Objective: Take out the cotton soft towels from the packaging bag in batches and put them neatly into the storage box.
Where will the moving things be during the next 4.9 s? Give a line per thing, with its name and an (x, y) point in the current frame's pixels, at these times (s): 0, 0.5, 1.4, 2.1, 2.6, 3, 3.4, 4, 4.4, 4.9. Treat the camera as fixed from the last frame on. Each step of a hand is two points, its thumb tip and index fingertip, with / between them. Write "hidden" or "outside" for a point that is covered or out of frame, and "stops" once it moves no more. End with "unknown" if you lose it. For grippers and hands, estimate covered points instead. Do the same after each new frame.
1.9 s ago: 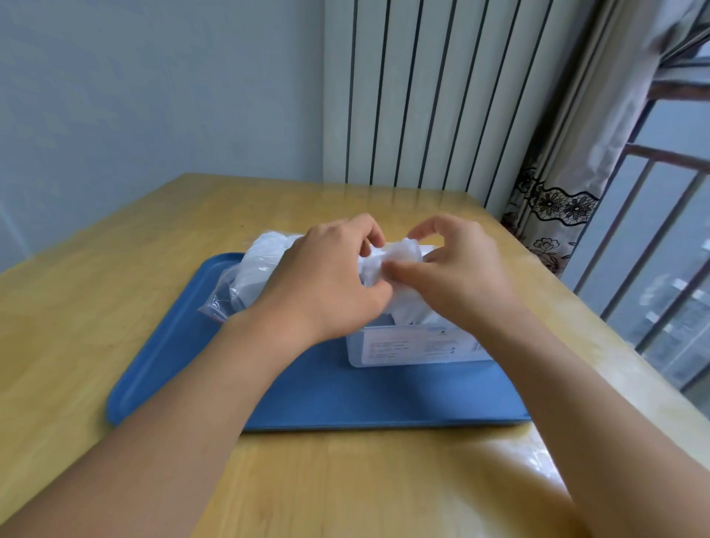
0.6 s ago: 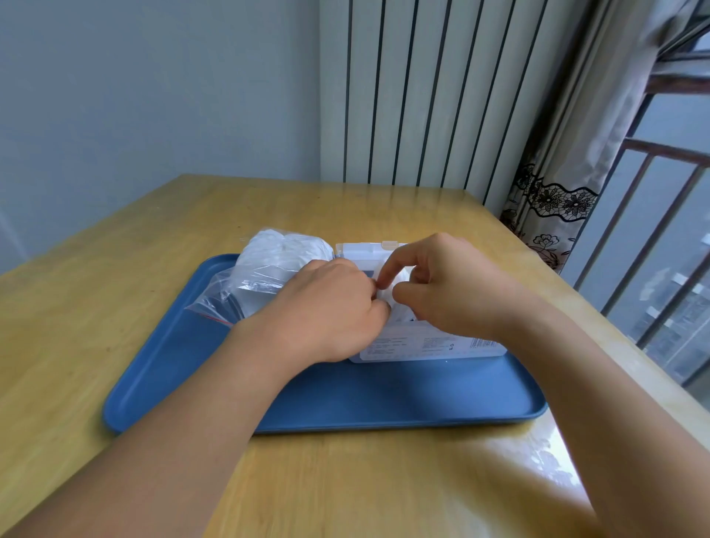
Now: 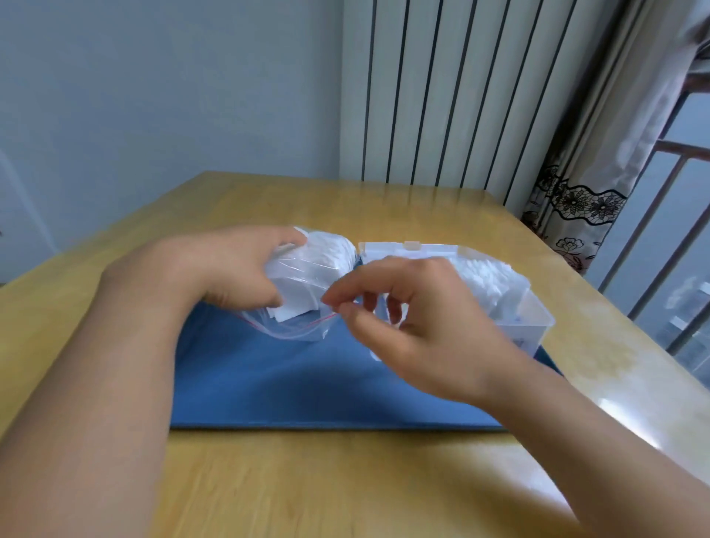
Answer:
clear plastic zip bag of cotton towels: (305, 283) (285, 284) (292, 292) (291, 286) (264, 256) stops
stack of white cotton towels: hidden hidden hidden (314, 302) (384, 219) (405, 217) (401, 222) (400, 234) stops
left hand: (280, 294)/(309, 237) (329, 200)/(304, 241) (298, 239)/(303, 250) (285, 239)/(293, 243) (362, 149)/(366, 162) (372, 213)/(389, 209) (358, 229)/(378, 220) (379, 244)/(398, 224) (368, 237)/(389, 223) (373, 233)/(388, 220)
right hand: (350, 307)/(327, 305) (347, 311)/(338, 311) (318, 330)/(318, 280) (308, 321)/(306, 299) (382, 227)/(380, 210) (418, 217)/(415, 208) (440, 200)/(438, 205) (420, 219)/(420, 217) (397, 237)/(402, 209) (412, 226)/(410, 213)

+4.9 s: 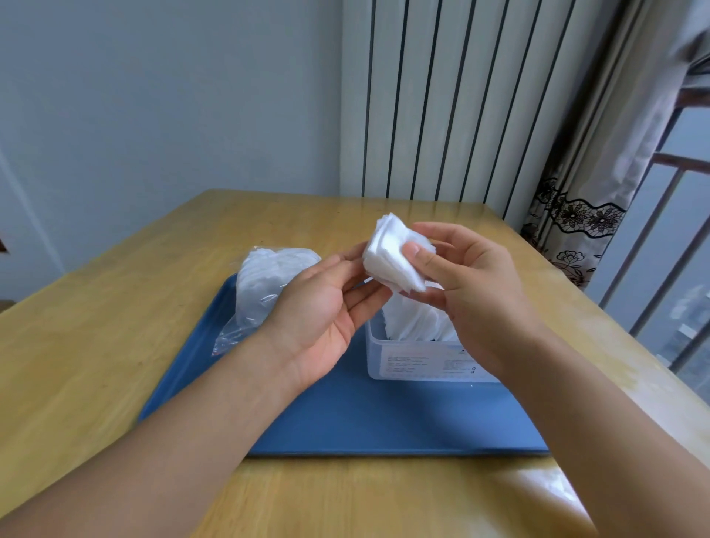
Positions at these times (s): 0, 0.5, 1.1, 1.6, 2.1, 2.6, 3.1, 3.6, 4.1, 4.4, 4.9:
clear plastic zip bag of cotton towels: (262, 292) (262, 292) (262, 292) (262, 292) (262, 292) (262, 292) (262, 292) (266, 303) (267, 323) (290, 318) (290, 321)
stack of white cotton towels: (396, 254) (399, 260) (399, 260) (393, 290) (394, 300) (397, 298) hidden hidden hidden hidden hidden
left hand: (372, 256)/(387, 243) (393, 278)/(379, 241) (405, 263)/(375, 231) (380, 296)/(384, 259) (388, 303)/(368, 329) (390, 312)/(373, 335) (402, 287)/(378, 282) (269, 275)/(278, 265) (312, 246)/(310, 253) (291, 262)/(289, 282) (306, 312)/(307, 269)
right hand: (410, 250)/(408, 236) (414, 247)/(413, 238) (410, 247)/(418, 250) (399, 289)/(415, 267) (402, 260)/(403, 256) (411, 321)/(413, 339) (416, 303)/(406, 326) (300, 347)/(284, 345) (347, 331)/(326, 318) (346, 362)/(340, 341) (353, 370)/(343, 336)

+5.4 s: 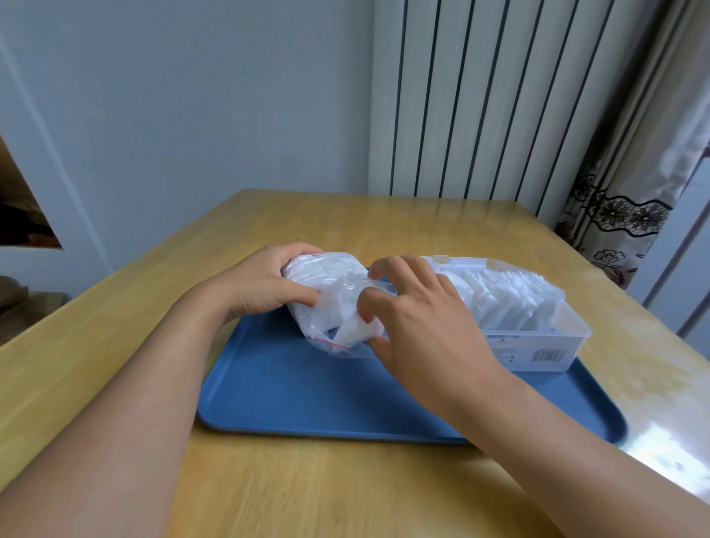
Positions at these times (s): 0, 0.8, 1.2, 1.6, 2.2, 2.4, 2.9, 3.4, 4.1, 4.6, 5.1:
clear plastic zip bag of cotton towels: (330, 300) (331, 280) stops
stack of white cotton towels: (357, 322) (404, 266) (427, 248) (420, 243) (432, 249) (421, 264) (432, 290) (432, 294) hidden hidden hidden
left hand: (325, 301)/(330, 258) (324, 255)/(321, 200) (432, 287)/(429, 249) (419, 256)/(422, 249) (433, 310)/(421, 323) (432, 310)/(431, 324) (437, 307)/(423, 299) (434, 306)/(433, 289) (453, 307)/(440, 253) (449, 308)/(467, 259) (442, 289)/(437, 239)
right hand: (385, 345)/(370, 321) (402, 286)/(422, 268) (423, 265)/(443, 210) (433, 246)/(426, 251) (446, 238)/(439, 264) (431, 258)/(455, 281) (436, 289)/(471, 295) (431, 278)/(440, 286) (424, 292)/(422, 264) (466, 262)/(487, 248) (429, 268)/(453, 233)

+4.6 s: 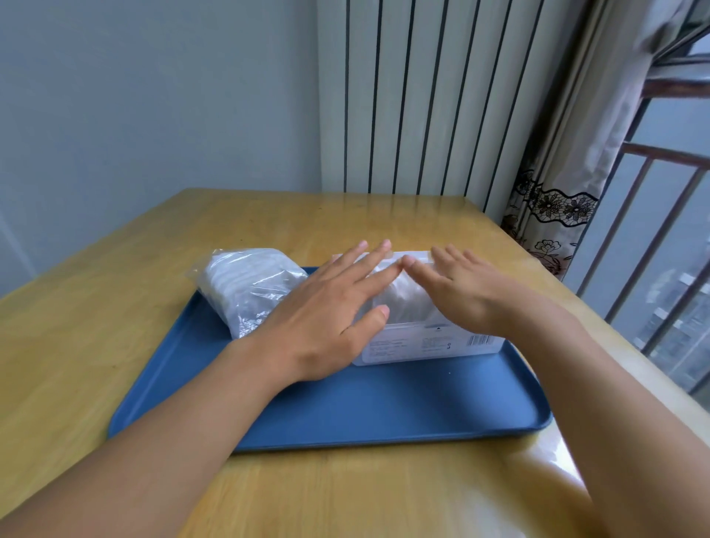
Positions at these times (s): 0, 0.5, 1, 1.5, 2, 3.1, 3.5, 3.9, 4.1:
clear plastic zip bag of cotton towels: (251, 289) (251, 289) (260, 304) (262, 314) (274, 317) (286, 324) (266, 299) (246, 302) (246, 302)
stack of white cotton towels: hidden hidden hidden hidden hidden (290, 339) (343, 268) (368, 247) (354, 254)
left hand: (386, 305)/(405, 255) (378, 287)/(375, 236) (259, 255)/(251, 271) (260, 258)/(247, 286) (273, 256)/(262, 272) (276, 262)/(265, 274) (235, 249)/(221, 260) (384, 224)/(352, 180) (379, 244)/(352, 197)
right hand: (403, 257)/(429, 243) (366, 266)/(392, 229) (299, 350)/(305, 345) (267, 332)/(285, 380) (296, 321)/(275, 294) (302, 358)/(298, 340) (345, 274)/(359, 266) (366, 229)/(348, 212) (379, 217)/(343, 218)

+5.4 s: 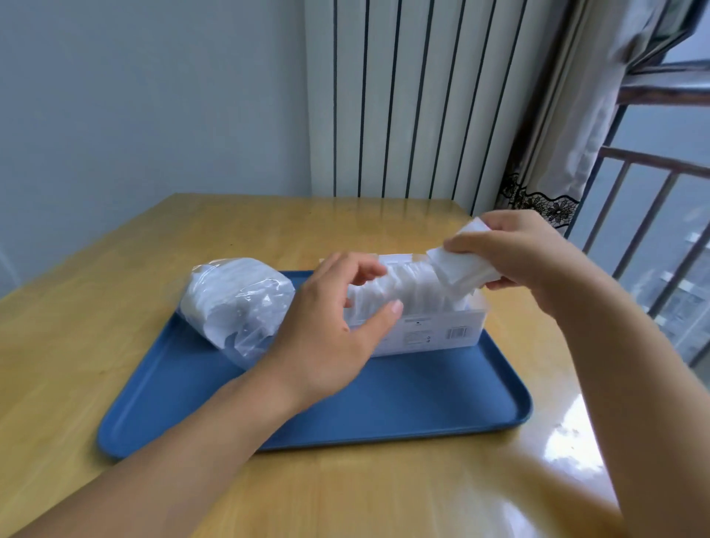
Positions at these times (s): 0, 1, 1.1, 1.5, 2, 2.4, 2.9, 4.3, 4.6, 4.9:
clear plastic zip bag of cotton towels: (237, 307) (237, 307) (237, 307) (237, 307) (237, 307) (237, 307) (253, 313) (282, 332) (283, 331) (285, 326)
stack of white cotton towels: (464, 262) (440, 288) (440, 285) (442, 293) (445, 298) (428, 300) stops
left hand: (398, 305)/(389, 278) (407, 349)/(382, 343) (408, 347)/(381, 345) (406, 350)/(380, 344) (402, 345)/(380, 337) (401, 300)/(398, 286) (238, 257)/(217, 294) (273, 275)/(232, 303) (273, 270)/(234, 297) (269, 266)/(233, 295)
right hand: (442, 245)/(455, 250) (459, 288)/(463, 270) (453, 294)/(458, 275) (435, 303)/(437, 241) (439, 289)/(429, 221) (418, 268)/(390, 231) (314, 357)/(277, 360) unknown

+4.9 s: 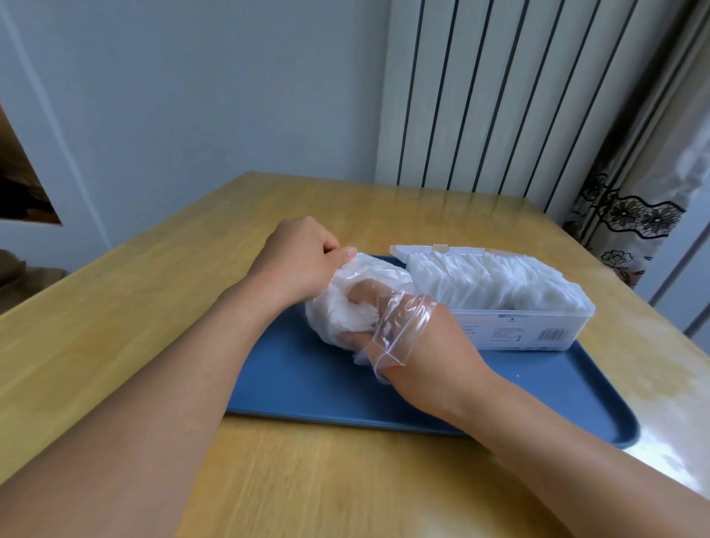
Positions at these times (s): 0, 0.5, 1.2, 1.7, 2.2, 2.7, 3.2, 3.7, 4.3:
clear plastic zip bag of cotton towels: (361, 307) (335, 287) stops
stack of white cotton towels: (353, 314) (386, 286) (451, 247) (443, 261) (436, 245) (444, 263) (460, 262) (453, 269) (536, 241)
left hand: (349, 246)/(313, 271) (307, 235)/(281, 261) (485, 265)/(443, 188) (480, 288)/(455, 243) (467, 251)/(434, 234) (456, 258)/(462, 229) (470, 278)/(471, 236) (455, 257)/(465, 236) (469, 274)/(459, 248)
right hand: (353, 338)/(340, 298) (388, 295)/(399, 287) (475, 210)/(421, 235) (468, 208)/(450, 200) (467, 255)/(452, 213) (459, 237)/(453, 227) (481, 231)/(473, 231) (462, 241)/(454, 226) (523, 227)/(530, 248)

